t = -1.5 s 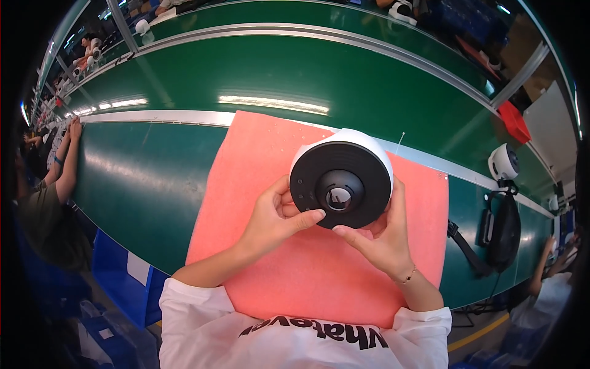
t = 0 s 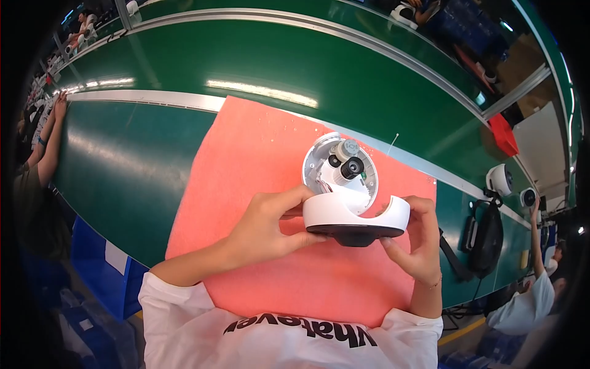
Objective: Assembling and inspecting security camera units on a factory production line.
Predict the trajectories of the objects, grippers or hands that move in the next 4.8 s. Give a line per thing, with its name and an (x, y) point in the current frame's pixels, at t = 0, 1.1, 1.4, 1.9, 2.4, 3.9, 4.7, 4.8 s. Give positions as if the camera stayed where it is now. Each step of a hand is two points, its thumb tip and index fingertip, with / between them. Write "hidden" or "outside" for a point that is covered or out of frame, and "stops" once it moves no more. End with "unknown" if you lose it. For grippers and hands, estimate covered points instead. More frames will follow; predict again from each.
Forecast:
white camera front cover with black face: (356, 222) (364, 164) (365, 172) (357, 251) (337, 238) (333, 229) (344, 161) (341, 130)
white camera body with stand: (340, 173) (340, 173) (318, 176) (329, 216) (320, 195) (320, 190) (368, 90) (377, 62)
left hand: (321, 237)/(323, 208) (306, 164)/(294, 142) (319, 191)/(305, 148) (288, 251)/(300, 237) (299, 252)/(303, 220) (315, 234)/(296, 224) (308, 174)/(303, 90) (304, 143)/(302, 77)
right hand: (378, 246)/(397, 206) (401, 168)/(379, 163) (399, 173)/(388, 152) (383, 268)/(392, 225) (358, 240)/(365, 217) (349, 222)/(348, 192) (367, 178)/(401, 93) (358, 161)/(381, 93)

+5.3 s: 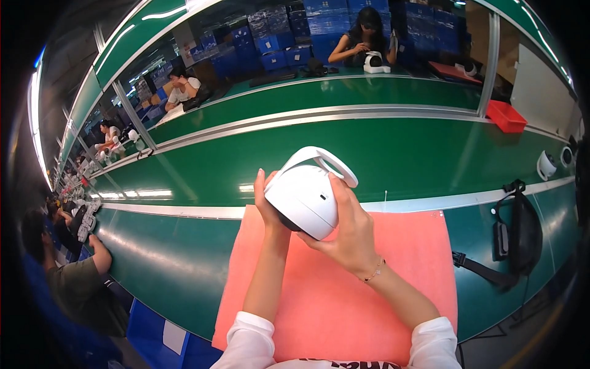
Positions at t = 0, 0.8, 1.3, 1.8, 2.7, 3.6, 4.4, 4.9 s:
white camera front cover with black face: (295, 216) (294, 211) (294, 215) (289, 217) (380, 208) (352, 170) (377, 160) (377, 160)
white camera body with stand: (309, 187) (307, 187) (307, 191) (299, 193) (350, 197) (338, 179) (372, 176) (372, 176)
left hand: (258, 171)/(289, 171) (281, 177)/(298, 164) (288, 180)/(311, 169) (272, 184)/(293, 170) (293, 172)/(327, 179) (349, 185)/(327, 160) (373, 228)/(364, 210) (365, 237)/(362, 223)
right hand: (304, 233)/(333, 175) (314, 231)/(331, 174) (312, 234)/(337, 172) (306, 238)/(333, 180) (400, 173)/(362, 175) (371, 173)/(360, 170) (360, 199)/(356, 199) (349, 214)/(346, 215)

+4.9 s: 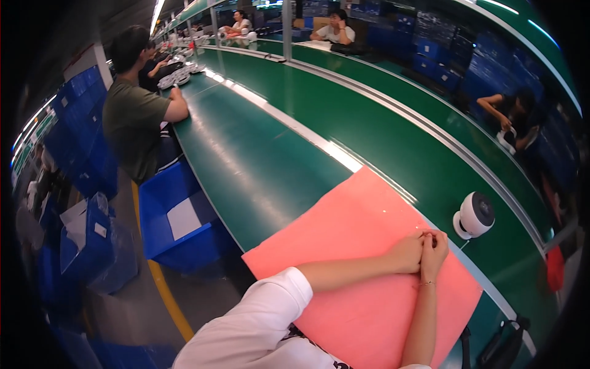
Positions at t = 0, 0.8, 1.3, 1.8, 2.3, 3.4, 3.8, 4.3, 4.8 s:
cotton swab: (464, 245) (464, 245) (464, 245) (464, 245) (464, 245) (445, 233) (447, 230) (455, 231) (449, 234)
left hand: (425, 263)/(431, 251) (416, 269)/(426, 255) (408, 273)/(417, 261) (409, 273)/(420, 256) (410, 267)/(417, 248) (405, 259)/(412, 240) (421, 244)/(426, 223) (419, 237)/(428, 228) (421, 240)/(428, 231)
right hand: (430, 236)/(426, 235) (417, 245)/(417, 240) (413, 249)/(414, 244) (410, 246)/(412, 241) (459, 245)/(470, 234) (440, 240)/(442, 240) (440, 237)/(441, 239) (447, 230)/(448, 229) (442, 234)/(443, 231)

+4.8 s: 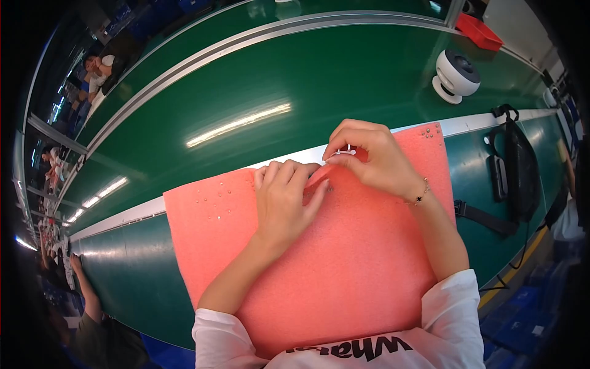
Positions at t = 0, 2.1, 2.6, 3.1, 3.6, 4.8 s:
cotton swab: (343, 154) (295, 158) (281, 155) stops
left hand: (321, 184)/(315, 169) (284, 180)/(279, 173) (275, 179)/(270, 172) (276, 180)/(271, 172) (276, 179)/(271, 171) (279, 179)/(276, 171)
right hand: (335, 160)/(332, 156) (295, 165)/(292, 161) (285, 162)/(283, 160) (284, 164)/(281, 162) (285, 163)/(283, 159) (288, 162)/(287, 162)

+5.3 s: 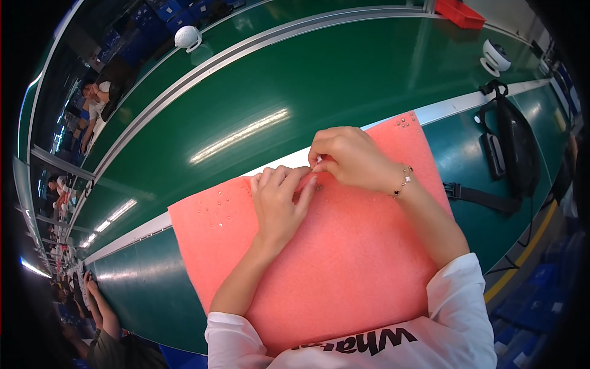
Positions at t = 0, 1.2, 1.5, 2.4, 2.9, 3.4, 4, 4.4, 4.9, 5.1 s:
cotton swab: (318, 161) (313, 154) (315, 157) (321, 148) (319, 155) (315, 156) (310, 148) (304, 153) (303, 154) (300, 157)
right hand: (323, 164)/(321, 162) (316, 159)/(319, 156) (317, 161)/(317, 157) (320, 154)/(321, 149) (318, 161)/(313, 156) (316, 161)/(309, 157) (314, 156)/(313, 151) (311, 163)/(311, 160) stops

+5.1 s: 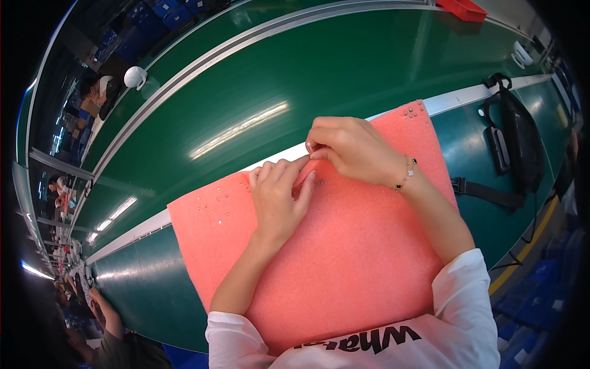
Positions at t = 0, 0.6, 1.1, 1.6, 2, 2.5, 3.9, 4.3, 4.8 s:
cotton swab: (309, 149) (309, 151) (309, 143) (312, 133) (308, 146) hidden (313, 144) (319, 143) (314, 145)

